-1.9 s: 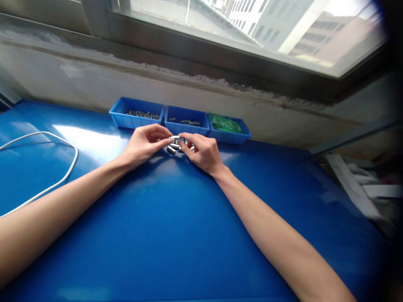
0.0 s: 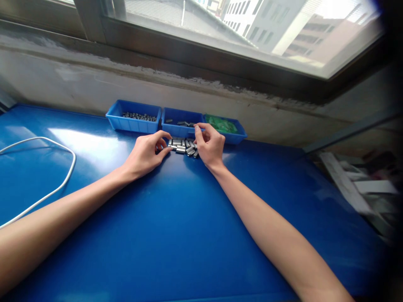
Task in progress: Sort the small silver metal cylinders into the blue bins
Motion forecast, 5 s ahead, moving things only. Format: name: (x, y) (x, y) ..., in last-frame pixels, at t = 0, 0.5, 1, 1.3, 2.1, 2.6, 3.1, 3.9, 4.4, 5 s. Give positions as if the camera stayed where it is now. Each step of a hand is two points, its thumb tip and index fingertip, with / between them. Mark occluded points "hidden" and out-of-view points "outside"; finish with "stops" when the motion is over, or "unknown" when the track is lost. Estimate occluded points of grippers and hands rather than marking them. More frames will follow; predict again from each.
small silver metal cylinder: (169, 146) (167, 141) (173, 141) (177, 136) hidden hidden hidden hidden hidden hidden
small silver metal cylinder: hidden hidden hidden hidden (171, 148) (170, 149) (171, 140) (173, 141) (172, 143) hidden
left hand: (172, 149)/(173, 141) (175, 143)/(167, 134) (176, 143)/(170, 142) (174, 137)/(171, 138) (172, 151)/(173, 151) (173, 151)/(171, 150) (175, 140)/(169, 150) (177, 144)/(170, 140) (174, 136)/(169, 140) (171, 151)/(174, 150)
right hand: (196, 126)/(193, 128) (189, 131)/(186, 131) (176, 150)/(173, 143) (180, 142)/(179, 136) (195, 126)/(193, 129) (196, 126)/(193, 129) (195, 127)/(192, 129) (176, 150)/(174, 141) (176, 146)/(173, 142) (197, 126)/(195, 128)

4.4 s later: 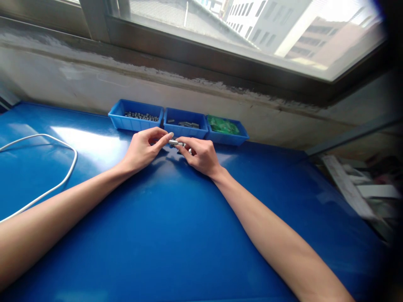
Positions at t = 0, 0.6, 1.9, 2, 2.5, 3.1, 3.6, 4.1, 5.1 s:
small silver metal cylinder: hidden hidden (174, 147) (174, 146) (170, 136) (177, 140) (196, 125) hidden hidden
small silver metal cylinder: hidden hidden hidden hidden (167, 148) (167, 148) (168, 148) (169, 142) (172, 140)
left hand: (175, 135)/(171, 140) (172, 151)/(175, 150) (175, 149)/(175, 148) (175, 148)/(176, 146) (172, 131)/(170, 133) (178, 142)/(174, 141) (173, 150)/(173, 147) (172, 142)/(174, 140) (177, 140)/(172, 140)
right hand: (177, 146)/(174, 142) (199, 127)/(197, 128) (199, 128)/(195, 129) (198, 127)/(195, 128) (184, 140)/(181, 136) (177, 145)/(175, 137) (198, 126)/(197, 127) (197, 127)/(194, 129) (178, 149)/(175, 142)

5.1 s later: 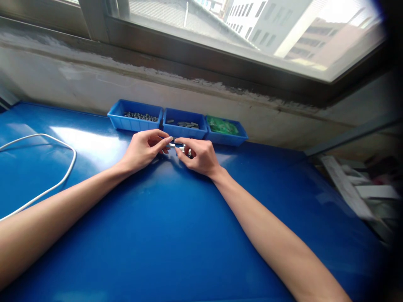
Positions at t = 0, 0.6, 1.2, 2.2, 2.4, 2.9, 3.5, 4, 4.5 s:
small silver metal cylinder: hidden hidden hidden (174, 144) (173, 145) (176, 141) (172, 144) (195, 124) hidden
left hand: (176, 140)/(171, 140) (178, 141)/(172, 143) (178, 153)/(184, 144) (177, 146)/(172, 145) (177, 147)/(172, 144) (175, 139)/(171, 144) (175, 140)/(168, 152) (177, 140)/(173, 148) (180, 157)/(185, 149)
right hand: (177, 150)/(175, 142) (174, 151)/(172, 145) (197, 126)/(197, 128) (195, 128)/(193, 132) (190, 132)/(189, 133) (184, 141)/(181, 138) (174, 149)/(174, 144) (196, 126)/(196, 128) (197, 126)/(195, 128)

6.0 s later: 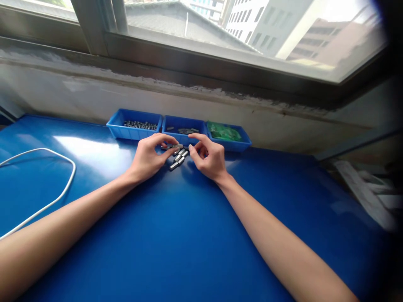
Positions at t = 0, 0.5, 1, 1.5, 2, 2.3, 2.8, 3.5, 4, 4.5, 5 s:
small silver metal cylinder: (178, 148) (181, 146) (198, 130) hidden hidden hidden hidden hidden hidden hidden hidden
small silver metal cylinder: hidden hidden hidden (177, 156) (175, 148) (177, 149) (196, 132) hidden hidden hidden hidden
small silver metal cylinder: hidden hidden hidden hidden hidden hidden hidden hidden hidden (175, 158) (168, 139)
left hand: (182, 147)/(178, 146) (184, 147)/(175, 147) (176, 167)/(173, 157) (177, 159)/(175, 157) (177, 151)/(174, 148) (178, 152)/(170, 147) (177, 156)/(175, 151) (180, 166)/(183, 161) (179, 165)/(176, 164) (175, 160)/(178, 157) (170, 138)/(169, 131)
right hand: (191, 146)/(188, 137) (181, 151)/(181, 146) (197, 134)/(198, 134) (198, 135)/(196, 135) (184, 151)/(181, 142) (180, 155)/(177, 147) (197, 135)/(198, 133) (199, 134)/(197, 136) (199, 134)/(197, 136) (199, 135)/(196, 136) (195, 139)/(192, 136)

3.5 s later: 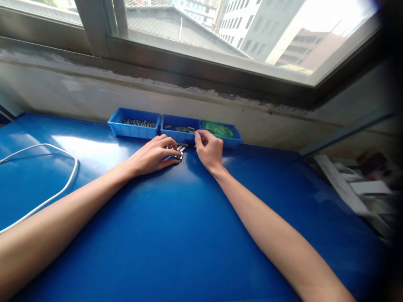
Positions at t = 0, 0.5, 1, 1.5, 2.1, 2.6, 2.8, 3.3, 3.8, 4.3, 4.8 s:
small silver metal cylinder: hidden hidden (173, 154) (167, 136) (175, 147) (189, 134) (193, 130) hidden hidden hidden hidden
small silver metal cylinder: hidden hidden hidden hidden hidden hidden hidden hidden (179, 151) (176, 143) (182, 138)
left hand: (178, 161)/(181, 158) (177, 160)/(175, 160) (173, 156)/(176, 154) (169, 135)/(168, 129) (176, 148)/(173, 148) (177, 152)/(176, 146) (179, 159)/(181, 154) (181, 165)/(182, 163) (178, 154)/(182, 150) (177, 145)/(174, 131) (176, 146)/(176, 139)
right hand: (196, 132)/(193, 134) (195, 132)/(193, 134) (196, 133)/(193, 134) (192, 136)/(189, 134) (176, 153)/(175, 147) (190, 136)/(190, 134) (195, 133)/(195, 131) (192, 134)/(190, 133) (194, 134)/(190, 133) (179, 150)/(178, 142) (183, 142)/(183, 138)

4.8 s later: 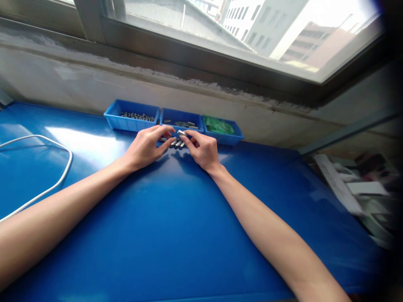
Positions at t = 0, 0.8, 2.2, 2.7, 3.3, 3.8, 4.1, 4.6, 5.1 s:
small silver metal cylinder: hidden (178, 148) (178, 138) (196, 122) hidden hidden hidden hidden hidden
left hand: (175, 140)/(175, 133) (180, 153)/(182, 145) (175, 141)/(175, 138) (168, 145)/(169, 140) (163, 141)/(170, 137) (175, 151)/(175, 149) (176, 152)/(175, 150) (176, 144)/(172, 141) (178, 144)/(170, 135)
right hand: (182, 136)/(182, 133) (192, 128)/(190, 128) (180, 142)/(177, 136) (196, 127)/(195, 125) (193, 127)/(191, 128) (193, 126)/(191, 129) (193, 126)/(191, 129) (193, 127)/(190, 128) (176, 146)/(174, 140)

